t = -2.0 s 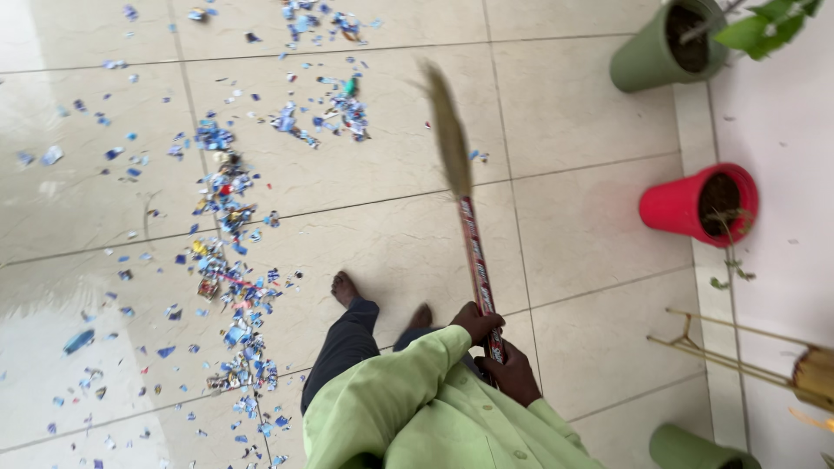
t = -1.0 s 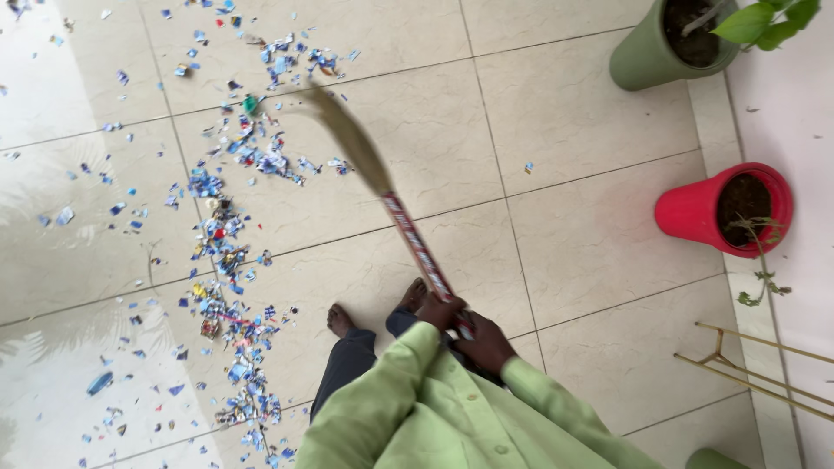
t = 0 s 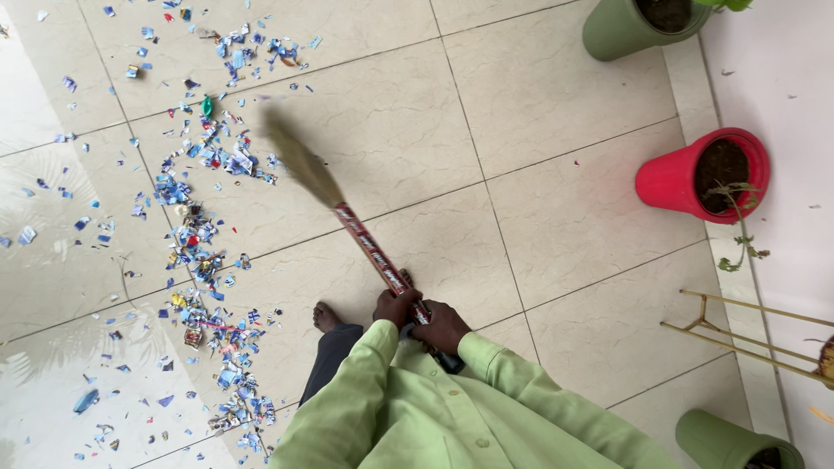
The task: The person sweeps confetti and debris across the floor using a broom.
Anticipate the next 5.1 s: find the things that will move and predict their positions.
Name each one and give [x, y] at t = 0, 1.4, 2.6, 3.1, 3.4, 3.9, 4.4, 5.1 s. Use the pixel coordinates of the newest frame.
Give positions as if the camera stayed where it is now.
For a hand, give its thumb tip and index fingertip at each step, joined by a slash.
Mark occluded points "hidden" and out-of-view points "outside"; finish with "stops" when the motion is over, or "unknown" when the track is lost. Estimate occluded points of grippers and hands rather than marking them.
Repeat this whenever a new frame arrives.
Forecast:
grass broom with red patterned handle: [347, 216] [306, 199] [302, 105] [186, 62] outside [285, 27] outside [152, 39]
blue paper confetti and debris: [199, 228] [191, 234] [191, 234] [93, 135] [76, 101] [76, 101] [23, 70] [7, 80]
left hand: [416, 294]/[412, 297] [407, 275]/[398, 277] [357, 189]/[356, 199] [277, 108]/[283, 125] [306, 70]/[302, 87] [348, 89]/[350, 109] [298, 53]/[296, 73] [243, 76]/[256, 97]
right hand: [414, 334]/[417, 323] [388, 323]/[392, 309] [340, 220]/[347, 225] [273, 131]/[284, 134] [286, 86]/[295, 87] [324, 107]/[328, 118] [269, 68]/[273, 70] [225, 92]/[235, 101]

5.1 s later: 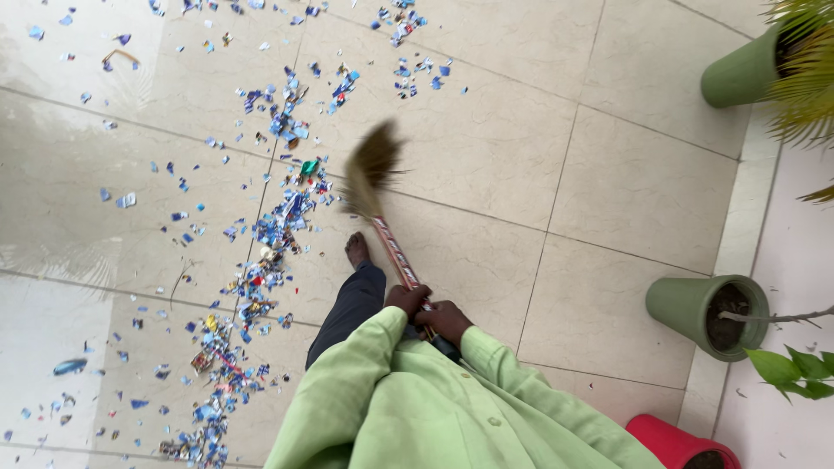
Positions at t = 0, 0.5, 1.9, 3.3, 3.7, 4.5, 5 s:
grass broom with red patterned handle: [382, 228] [463, 162] [533, 93] [452, 21] outside outside outside
blue paper confetti and debris: [274, 228] [271, 182] [271, 182] outside outside outside outside
left hand: [427, 289]/[423, 301] [501, 258]/[485, 262] [553, 175]/[541, 186] [488, 90]/[483, 106] [513, 37]/[498, 51] [454, 7]/[448, 29] [553, 28]/[537, 40]
right hand: [417, 318]/[418, 323] [475, 290]/[478, 289] [536, 189]/[537, 197] [480, 102]/[484, 114] [502, 28]/[508, 38] outside/[457, 6] [527, 15]/[528, 25]

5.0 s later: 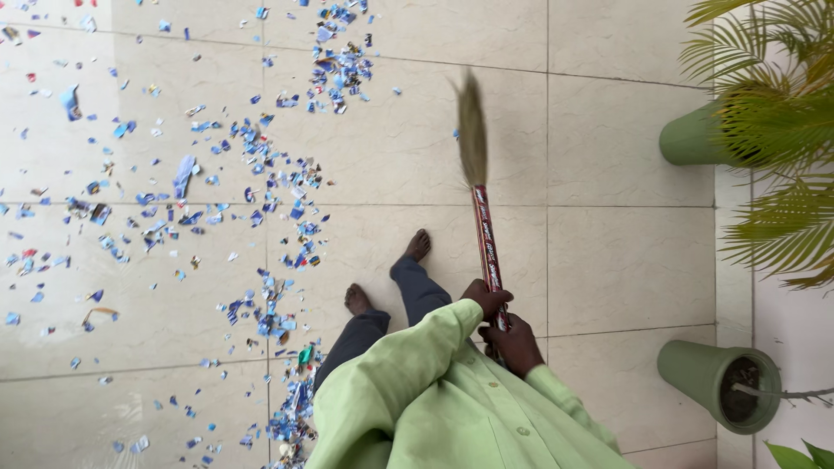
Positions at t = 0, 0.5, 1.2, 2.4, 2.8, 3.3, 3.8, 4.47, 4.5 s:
grass broom with red patterned handle: [482, 205] [396, 154] [480, 105] [428, 11] outside outside outside outside outside
blue paper confetti and debris: [271, 215] [304, 152] [257, 137] [257, 137] [244, 95] [247, 107] stops
left hand: [510, 296]/[497, 298] [435, 218]/[424, 226] [517, 192]/[501, 199] [465, 93]/[460, 108] [399, 55]/[399, 74] [510, 26]/[494, 41] [478, 14]/[472, 35] outside/[502, 5] outside/[506, 5]
right hand: [484, 331]/[487, 328] [431, 244]/[435, 247] [498, 207]/[502, 210] [445, 107]/[450, 113] [397, 55]/[399, 61] [497, 10]/[500, 18] [469, 2]/[472, 12] outside outside

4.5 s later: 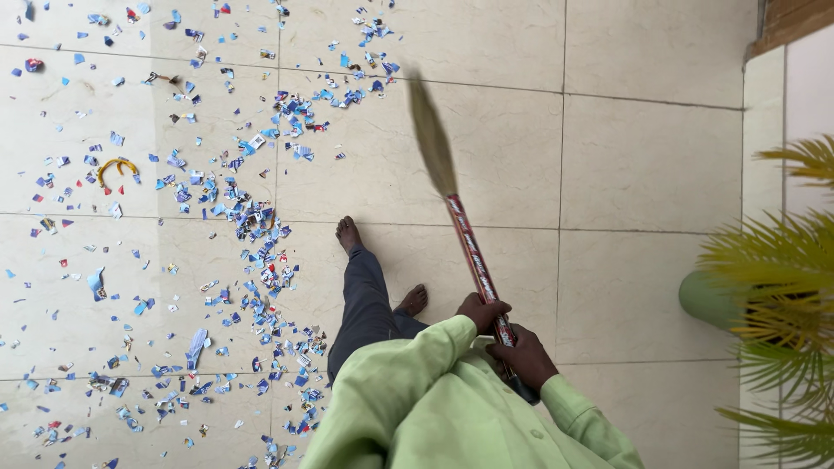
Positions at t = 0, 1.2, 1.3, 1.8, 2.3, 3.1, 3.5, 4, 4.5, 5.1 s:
grass broom with red patterned handle: [459, 214] [415, 116] [415, 124] [308, 107] [430, 55] [350, 25] [453, 19] [336, 1] outside outside
blue paper confetti and debris: [257, 241] [257, 241] [257, 241] [197, 139] [206, 107] [217, 83] [207, 88] [194, 38] outside [197, 59]
left hand: [504, 306]/[493, 309] [454, 205]/[448, 218] [448, 198]/[443, 212] [383, 167]/[384, 180] [480, 140]/[474, 156] [431, 96]/[431, 110] [493, 97]/[484, 115] [402, 60]/[406, 78] [462, 21]/[458, 40] [364, 3]/[370, 19]
right hand: [489, 348]/[492, 339] [425, 235]/[430, 235] [419, 226]/[424, 231] [376, 190]/[386, 188] [458, 160]/[465, 165] [433, 117]/[441, 117] [474, 118]/[479, 125] [401, 74]/[414, 78] [431, 14]/[439, 24] outside

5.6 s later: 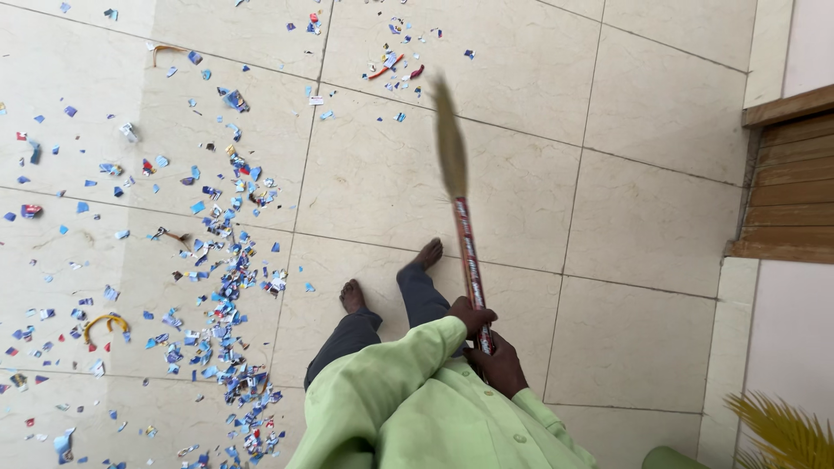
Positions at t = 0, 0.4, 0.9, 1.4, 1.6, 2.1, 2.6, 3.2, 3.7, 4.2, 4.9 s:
grass broom with red patterned handle: [463, 215] [444, 182] [406, 128] [535, 128] [474, 125] [405, 75] [516, 89] [368, 26] [502, 21] outside outside
blue paper confetti and debris: [232, 267] [232, 267] [266, 199] [258, 176] [258, 176] [244, 148] [247, 119] [227, 90] [238, 64] [268, 13] outside
left hand: [493, 314]/[476, 311] [482, 242]/[473, 254] [477, 204]/[463, 210] [553, 206]/[540, 217] [513, 191]/[504, 205] [475, 154]/[459, 168] [539, 159]/[525, 172] [438, 98]/[434, 116] [528, 105]/[512, 118] [477, 55]/[470, 74] [591, 36]/[572, 50]
right hand: [468, 353]/[471, 341] [466, 273]/[468, 277] [487, 232]/[486, 224] [533, 221]/[532, 226] [497, 214]/[498, 219] [480, 168]/[476, 159] [516, 169]/[515, 176] [439, 103]/[439, 101] [501, 128]/[503, 135] [482, 71]/[485, 78] [573, 32]/[573, 39]

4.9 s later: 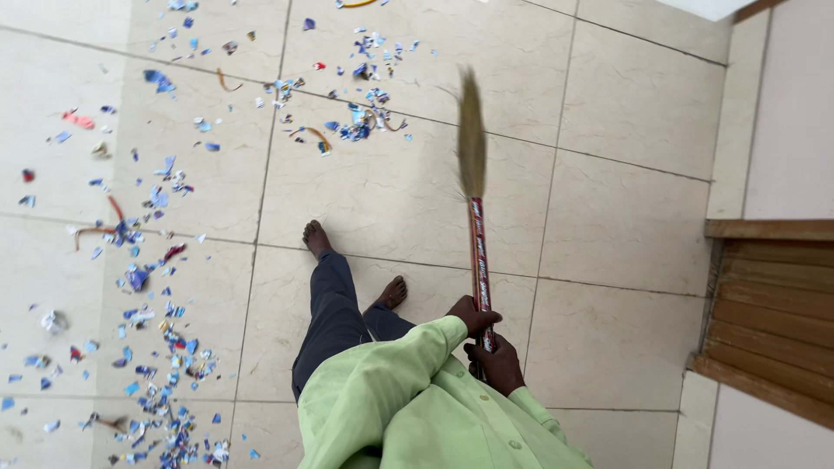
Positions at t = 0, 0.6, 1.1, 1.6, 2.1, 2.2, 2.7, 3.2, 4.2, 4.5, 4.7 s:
grass broom with red patterned handle: [478, 215] [363, 199] [389, 187] [330, 232] [328, 157] [363, 140] [352, 143] [288, 105] [311, 50] [367, 27] [432, 41]
blue paper confetti and debris: [156, 287] [133, 270] [130, 259] [120, 311] [77, 250] [77, 250] [86, 172] [77, 105] [141, 9] outside outside
left hand: [497, 315]/[482, 317] [420, 265]/[415, 273] [458, 278]/[446, 283] [398, 278]/[400, 289] [410, 239]/[397, 246] [426, 237]/[413, 241] [397, 211]/[390, 226] [368, 198]/[368, 208] [380, 128]/[379, 139] [427, 125]/[413, 136] [458, 133]/[442, 143]
right hand: [468, 348]/[472, 342] [402, 297]/[408, 293] [445, 321]/[449, 298] [396, 314]/[409, 312] [401, 274]/[409, 267] [410, 269]/[419, 265] [369, 243]/[379, 246] [345, 228]/[356, 212] [376, 143]/[385, 139] [412, 138]/[422, 132] [430, 152]/[442, 156]

